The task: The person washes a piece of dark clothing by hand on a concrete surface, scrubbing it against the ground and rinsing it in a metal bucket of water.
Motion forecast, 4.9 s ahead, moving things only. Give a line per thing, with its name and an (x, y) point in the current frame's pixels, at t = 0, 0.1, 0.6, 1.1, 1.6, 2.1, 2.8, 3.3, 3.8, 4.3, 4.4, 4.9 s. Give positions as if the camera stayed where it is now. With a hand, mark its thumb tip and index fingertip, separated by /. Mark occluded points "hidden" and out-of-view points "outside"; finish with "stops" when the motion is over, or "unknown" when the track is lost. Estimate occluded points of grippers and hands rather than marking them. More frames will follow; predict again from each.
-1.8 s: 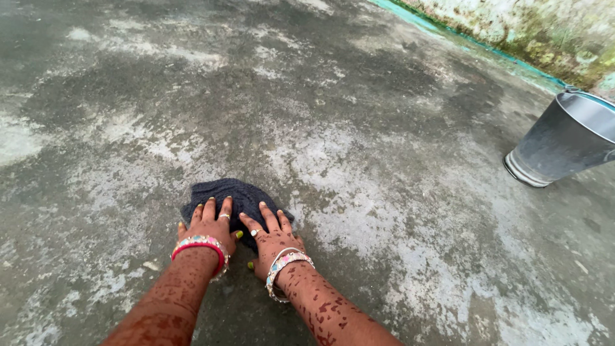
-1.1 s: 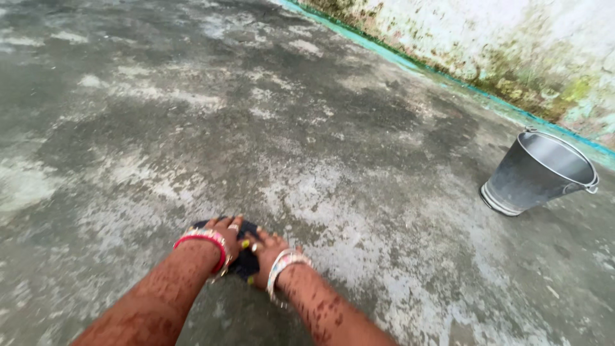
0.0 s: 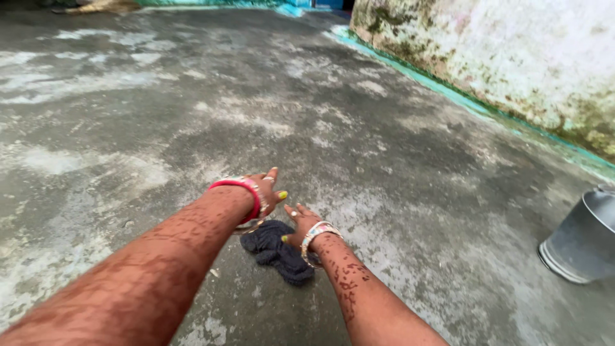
dark navy cloth: (276, 251) (276, 251) (276, 251) (264, 228) (262, 224) (274, 212) (251, 230) (253, 220) (259, 236) (152, 240) (152, 246) (234, 256)
left hand: (283, 196)/(273, 168) (298, 191)/(286, 164) (300, 196)/(291, 182) (273, 255)/(274, 233) (272, 253)/(273, 231) (285, 239)/(283, 220) (269, 253)/(262, 219) (261, 232)/(260, 202) (254, 243)/(258, 219) (142, 256)/(132, 233) (143, 267)/(134, 241) (237, 285)/(222, 251)
right hand: (286, 242)/(288, 205) (294, 243)/(296, 206) (276, 230)/(291, 199) (263, 275)/(267, 239) (267, 272)/(267, 239) (286, 246)/(280, 229) (271, 259)/(273, 229) (262, 238)/(263, 215) (267, 257)/(267, 229) (151, 257)/(141, 233) (155, 269)/(144, 247) (243, 282)/(234, 260)

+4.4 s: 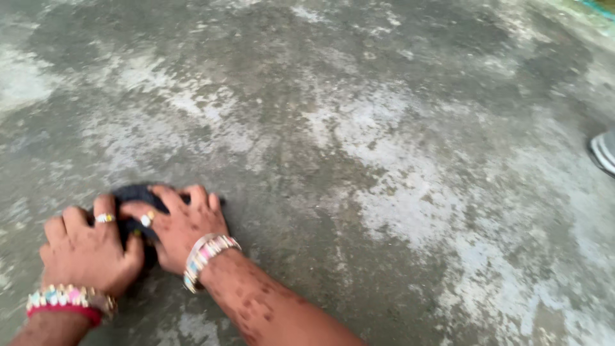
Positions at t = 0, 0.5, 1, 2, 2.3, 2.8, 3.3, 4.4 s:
dark navy cloth: (142, 211) (267, 211) (343, 180) (380, 146) (391, 180) (385, 181) (380, 179) (408, 161)
left hand: (135, 234)/(106, 201) (276, 238)/(246, 198) (360, 198)/(347, 156) (379, 154)/(370, 118) (384, 191)/(377, 154) (383, 204)/(377, 159) (378, 197)/(372, 154) (396, 171)/(375, 143)
right hand: (158, 239)/(128, 213) (287, 236)/(269, 211) (365, 200)/(359, 175) (388, 166)/(384, 140) (401, 202)/(395, 174) (390, 207)/(390, 175) (387, 204)/(386, 172) (437, 174)/(418, 153)

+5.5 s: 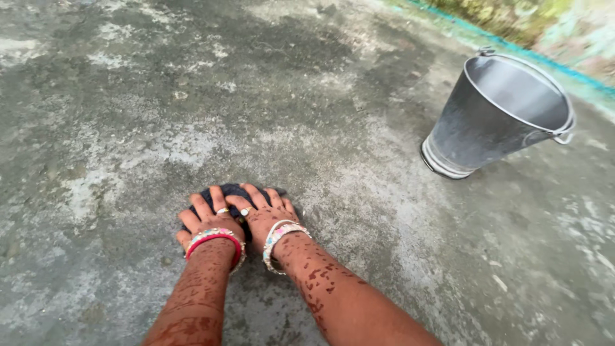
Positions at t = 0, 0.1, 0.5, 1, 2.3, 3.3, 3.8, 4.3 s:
dark navy cloth: (235, 205) (234, 208) (234, 212) (239, 198) (346, 127) (468, 146) (462, 163) (468, 154)
left hand: (235, 220)/(213, 185) (238, 221)/(217, 186) (237, 228)/(220, 187) (242, 220)/(219, 177) (336, 137)/(324, 100) (458, 140)/(452, 117) (464, 153)/(457, 144) (472, 119)/(452, 118)
right hand: (243, 237)/(230, 197) (244, 244)/(232, 198) (246, 261)/(233, 206) (258, 217)/(237, 192) (366, 130)/(354, 108) (474, 141)/(473, 127) (453, 157)/(438, 146) (468, 143)/(444, 132)

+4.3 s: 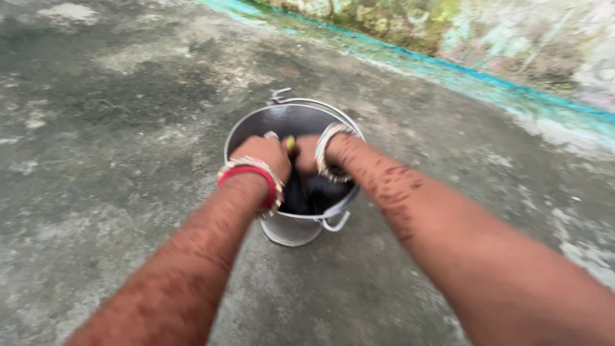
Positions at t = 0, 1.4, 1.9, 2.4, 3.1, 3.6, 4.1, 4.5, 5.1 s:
dark navy cloth: (303, 189) (288, 139) (276, 131) (279, 133) (291, 129) (287, 116) (297, 117) (297, 136) (300, 97)
left hand: (285, 149)/(273, 150) (252, 86)/(251, 97) (244, 100)/(248, 111) (277, 104)/(240, 155) (288, 109)/(255, 112) (303, 109)/(272, 114) (274, 98)/(262, 140) (274, 109)/(259, 117) (331, 139)/(268, 90)
right hand: (302, 176)/(280, 165) (290, 81)/(269, 94) (287, 115)/(279, 104) (288, 108)/(307, 128) (308, 79)/(279, 110) (305, 111)/(289, 120) (324, 101)/(309, 115) (312, 81)/(289, 118) (310, 51)/(337, 73)

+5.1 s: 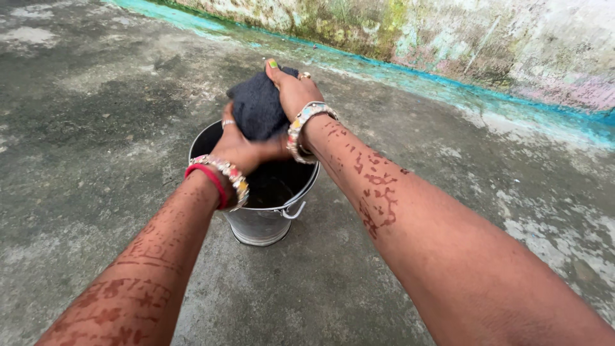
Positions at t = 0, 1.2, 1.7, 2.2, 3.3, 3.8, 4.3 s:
dark navy cloth: (261, 104) (266, 108) (263, 100) (290, 111) (259, 128) (256, 120) (258, 116)
left hand: (290, 142)/(230, 99) (252, 93)/(250, 83) (225, 66)/(227, 72) (271, 51)/(237, 82) (246, 92)/(234, 94) (241, 77)/(216, 96) (231, 75)/(204, 110)
right hand: (267, 61)/(298, 80) (296, 96)/(253, 117) (326, 78)/(255, 100) (289, 72)/(260, 98) (264, 134)/(272, 103) (293, 93)/(249, 104) (293, 84)/(287, 121)

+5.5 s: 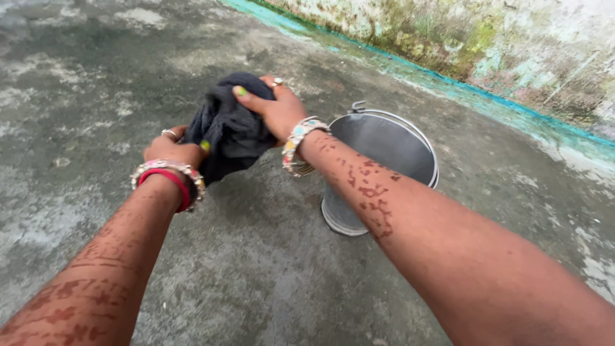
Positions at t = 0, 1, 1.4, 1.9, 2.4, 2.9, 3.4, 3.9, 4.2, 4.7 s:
dark navy cloth: (232, 125) (210, 209) (219, 206) (215, 208) (238, 189) (221, 206) (217, 231) (218, 240) (219, 224) (232, 241)
left hand: (208, 151)/(188, 130) (178, 185)/(187, 166) (209, 178)/(196, 152) (208, 179)/(217, 171) (176, 175)/(230, 201) (161, 175)/(193, 194) (185, 191)/(206, 206) (189, 202)/(205, 209) (169, 197)/(193, 198) (259, 247)/(242, 217)
right hand: (239, 94)/(247, 87) (265, 217)/(241, 220) (231, 202)/(242, 191) (218, 209)/(235, 196) (254, 174)/(252, 180) (244, 183)/(276, 188) (242, 217)/(254, 206) (235, 217)/(253, 221) (240, 205)/(238, 211) (269, 243)/(268, 223)

